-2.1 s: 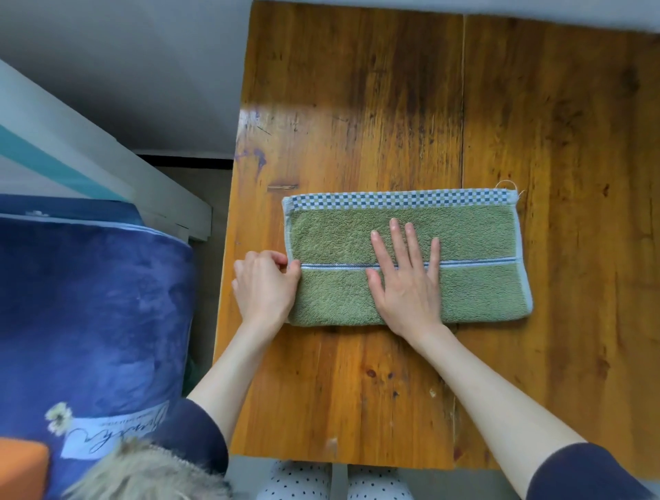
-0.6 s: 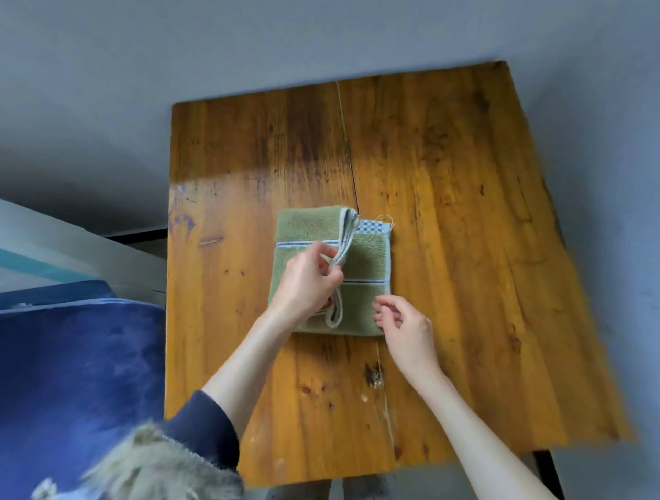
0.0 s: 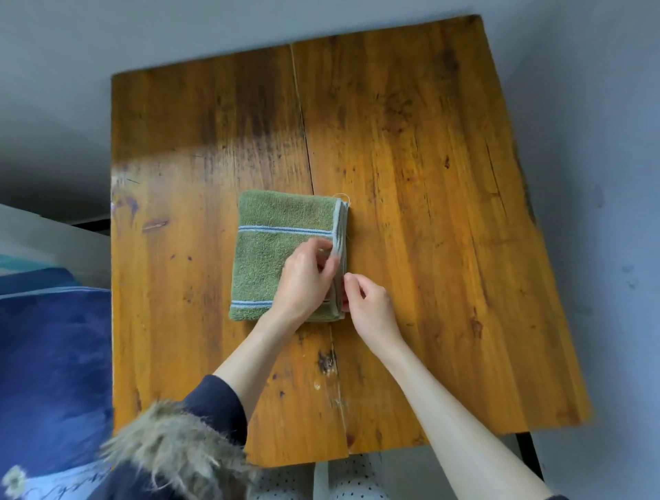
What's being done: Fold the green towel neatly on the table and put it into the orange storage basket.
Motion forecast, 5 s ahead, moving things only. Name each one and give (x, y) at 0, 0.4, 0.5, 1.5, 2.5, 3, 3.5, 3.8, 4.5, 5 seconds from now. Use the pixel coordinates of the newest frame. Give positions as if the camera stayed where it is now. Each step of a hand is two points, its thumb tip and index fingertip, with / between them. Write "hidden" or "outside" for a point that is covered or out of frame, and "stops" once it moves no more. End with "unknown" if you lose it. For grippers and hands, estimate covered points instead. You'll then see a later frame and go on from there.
green striped towel: (289, 256) (293, 257) (293, 257) (289, 251) (277, 256) (279, 286) (248, 361) (125, 482) outside outside
left hand: (332, 253)/(330, 245) (283, 268)/(280, 237) (296, 276)/(290, 244) (299, 253)/(295, 216) (255, 257)/(237, 239) (255, 300)/(245, 270) (230, 367)/(216, 331) (139, 461)/(110, 425) outside outside
right hand: (347, 273)/(338, 294) (331, 270)/(335, 284) (335, 273)/(333, 282) (318, 248)/(330, 211) (332, 242)/(340, 257) (329, 270)/(332, 261) (306, 318)/(302, 301) (224, 377)/(221, 361) outside outside

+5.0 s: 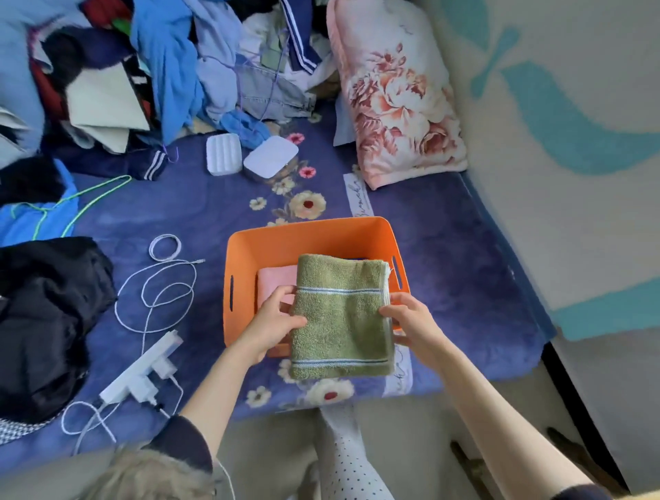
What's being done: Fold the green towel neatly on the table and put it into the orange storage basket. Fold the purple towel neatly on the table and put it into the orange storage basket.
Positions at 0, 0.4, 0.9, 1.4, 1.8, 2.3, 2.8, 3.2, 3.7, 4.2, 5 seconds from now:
green striped towel: (342, 318) (335, 273) (340, 274) (341, 272) (342, 278) (344, 267) (344, 267) (344, 267) hidden hidden hidden
left hand: (305, 321)/(301, 291) (311, 292)/(308, 274) (323, 292)/(314, 277) (338, 310)/(339, 271) (340, 314)/(338, 269) (335, 271)/(333, 257) (370, 215)/(381, 205) (496, 333)/(525, 321) outside unknown
right hand: (379, 314)/(379, 305) (363, 275)/(360, 270) (365, 280)/(370, 271) (361, 289)/(357, 265) (359, 301)/(356, 264) (349, 278)/(360, 260) (425, 234)/(449, 225) (558, 420)/(616, 426) unknown

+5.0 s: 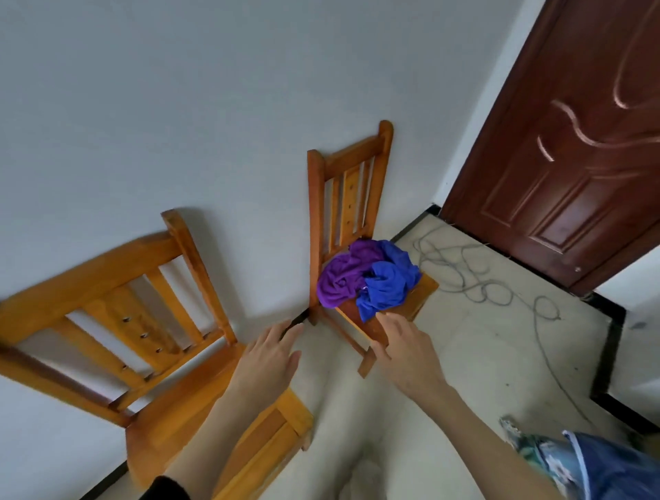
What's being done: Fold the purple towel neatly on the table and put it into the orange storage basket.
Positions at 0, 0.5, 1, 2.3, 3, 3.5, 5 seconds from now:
purple towel: (345, 273) (345, 273) (345, 273) (361, 219) (345, 212) (219, 324) hidden
left hand: (301, 346)/(303, 317) (370, 272)/(371, 257) (362, 283)/(364, 270) (354, 187)/(358, 187) (363, 210)/(346, 206) (242, 351)/(251, 354) unknown
right hand: (372, 338)/(378, 308) (408, 280)/(409, 265) (391, 282)/(389, 271) (373, 186)/(370, 188) (342, 140)/(334, 150) (167, 237)/(169, 250) unknown

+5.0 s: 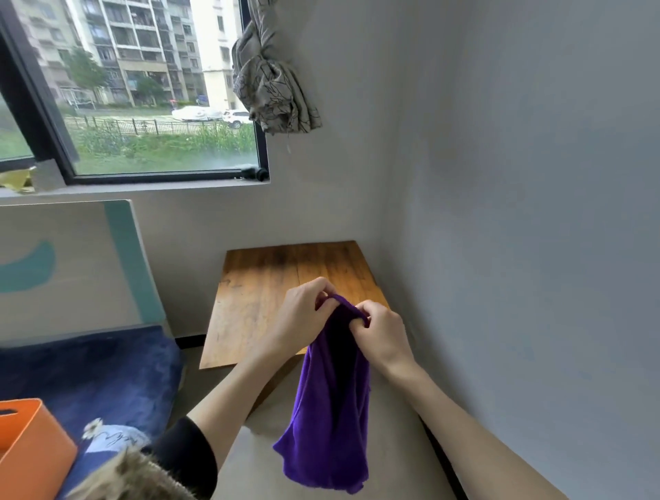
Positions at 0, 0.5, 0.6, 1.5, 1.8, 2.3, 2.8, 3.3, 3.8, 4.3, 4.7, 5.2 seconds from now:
purple towel: (330, 397) (289, 273) (281, 262) (288, 278) (290, 275) (288, 294) (288, 296) (283, 298) (280, 297) (280, 297) (290, 287) (300, 286)
left hand: (333, 293)/(337, 297) (251, 243)/(257, 240) (244, 238)/(246, 239) (242, 257)/(244, 259) (242, 253)/(244, 252) (235, 285)/(231, 289) (234, 279)/(231, 281) (250, 285)/(248, 278) (252, 284)/(251, 279) (308, 293)/(309, 290) (317, 298)/(314, 295) (323, 289)/(322, 280)
right hand: (354, 314)/(346, 317) (347, 222)/(334, 219) (351, 217)/(341, 210) (337, 246)/(338, 250) (325, 247)/(329, 247) (272, 286)/(277, 280) (268, 292)/(274, 285) (266, 282)/(275, 274) (279, 280)/(283, 272) (331, 305)/(336, 296) (351, 281)/(353, 283) (358, 277)/(361, 272)

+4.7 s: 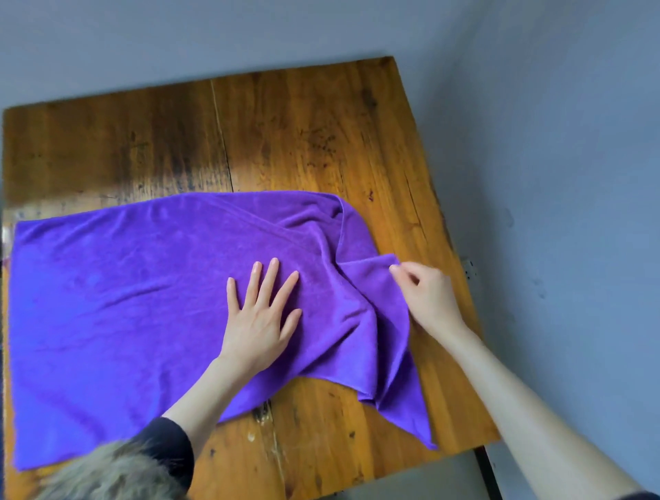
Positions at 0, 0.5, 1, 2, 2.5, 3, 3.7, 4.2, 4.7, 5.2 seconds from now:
purple towel: (211, 314) (244, 302) (247, 288) (254, 290) (266, 290) (263, 294) (255, 292) (251, 295) (251, 296) (211, 307)
left hand: (297, 312)/(290, 281) (313, 279)/(308, 244) (351, 259)/(341, 215) (357, 317)/(355, 276) (392, 363)/(392, 324) (391, 363)/(391, 323) (382, 319)/(390, 319) (387, 320)/(386, 320) (382, 320)/(379, 319) (345, 339)/(351, 345)
right hand: (395, 265)/(403, 289) (415, 249)/(423, 224) (378, 242)/(400, 192) (408, 290)/(416, 257) (478, 342)/(494, 324) (485, 334)/(480, 345) (421, 344)/(410, 337) (451, 217)/(451, 231) (452, 193)/(448, 192) (374, 178)/(376, 176)

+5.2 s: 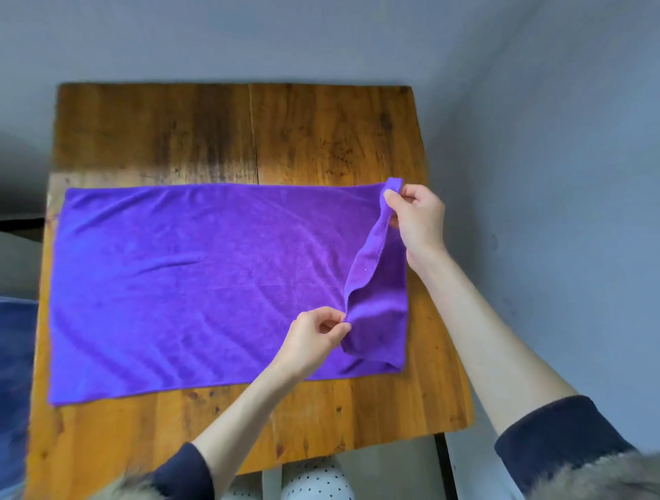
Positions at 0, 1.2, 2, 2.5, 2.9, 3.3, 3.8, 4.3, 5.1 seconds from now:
purple towel: (232, 283) (183, 287) (245, 302) (274, 344) (283, 341) (278, 339) (284, 330) (285, 332) (247, 248)
left hand: (346, 324)/(350, 329) (78, 376)/(82, 364) (116, 317)/(115, 297) (182, 262)/(189, 253) (176, 266)/(179, 268) (151, 257)/(164, 255) (157, 242)/(157, 245) (170, 255)/(167, 246) outside
right hand: (386, 193)/(388, 191) (195, 263)/(206, 234) (276, 316)/(301, 277) (323, 337)/(340, 349) (332, 238)/(342, 235) (352, 229)/(349, 230) (342, 210)/(341, 210) (316, 220)/(319, 226) (374, 130)/(370, 126)

